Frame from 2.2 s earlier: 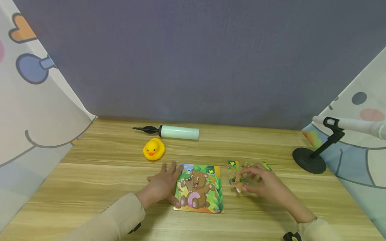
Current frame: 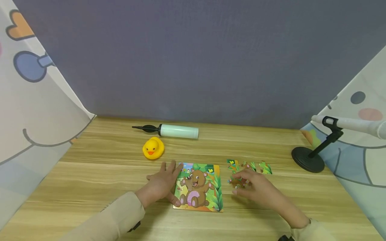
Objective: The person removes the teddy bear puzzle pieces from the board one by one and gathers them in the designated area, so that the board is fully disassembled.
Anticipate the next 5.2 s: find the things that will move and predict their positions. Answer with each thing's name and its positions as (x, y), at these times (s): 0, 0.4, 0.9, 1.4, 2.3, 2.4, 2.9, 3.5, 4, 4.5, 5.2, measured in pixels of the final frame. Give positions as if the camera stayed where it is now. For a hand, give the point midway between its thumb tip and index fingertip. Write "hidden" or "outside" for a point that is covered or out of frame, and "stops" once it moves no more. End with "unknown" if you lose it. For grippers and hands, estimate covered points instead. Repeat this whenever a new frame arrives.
pink and brown bear belly puzzle piece: (199, 199) (199, 199) (199, 199) (199, 198) (202, 195) (204, 193) (217, 186) (250, 182) (271, 182) (275, 184) (275, 185)
right hand: (233, 189) (210, 197) (201, 204) (201, 205) (205, 202) (206, 200) (221, 191) (256, 187) (278, 188) (283, 190) (281, 187)

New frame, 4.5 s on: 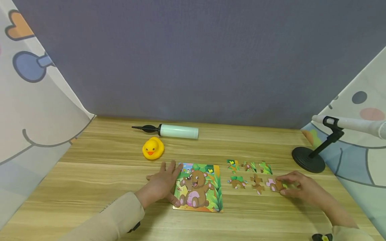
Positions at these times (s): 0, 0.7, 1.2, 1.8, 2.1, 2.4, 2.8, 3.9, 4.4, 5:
right hand: (284, 191) (281, 187) (259, 178) (218, 183) (203, 184) (192, 182) stops

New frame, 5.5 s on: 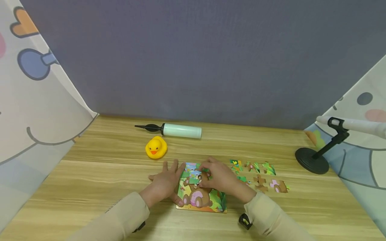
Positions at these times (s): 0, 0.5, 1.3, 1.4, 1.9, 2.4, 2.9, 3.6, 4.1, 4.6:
blue and green corner puzzle piece: (196, 178) (214, 181) (246, 200) stops
right hand: (198, 182) (217, 185) (249, 205) (250, 208) (250, 209) (243, 201) (216, 193) (193, 190) (192, 191) (190, 188)

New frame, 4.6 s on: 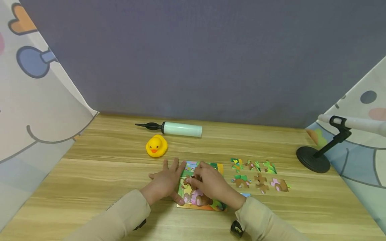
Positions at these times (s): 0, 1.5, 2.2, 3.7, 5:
bear arm and cheek puzzle piece: (190, 181) (202, 176) (218, 180) (268, 202) hidden
right hand: (190, 187) (200, 183) (220, 185) (273, 211) (217, 195)

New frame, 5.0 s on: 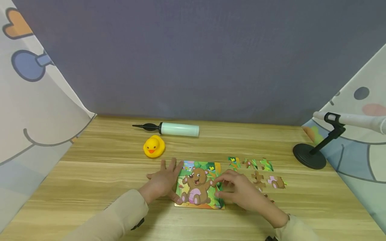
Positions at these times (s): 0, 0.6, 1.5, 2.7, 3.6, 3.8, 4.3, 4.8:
yellow bear foot corner puzzle piece: (186, 194) (186, 194) (186, 193) (199, 194) (235, 186) (246, 187) (273, 193) (285, 201)
right hand: (214, 194) (190, 198) (189, 201) (200, 195) (240, 192) (252, 193) (281, 200) (293, 208)

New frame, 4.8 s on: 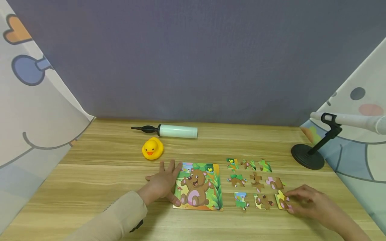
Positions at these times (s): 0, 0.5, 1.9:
right hand: (292, 208) (291, 210) (264, 194)

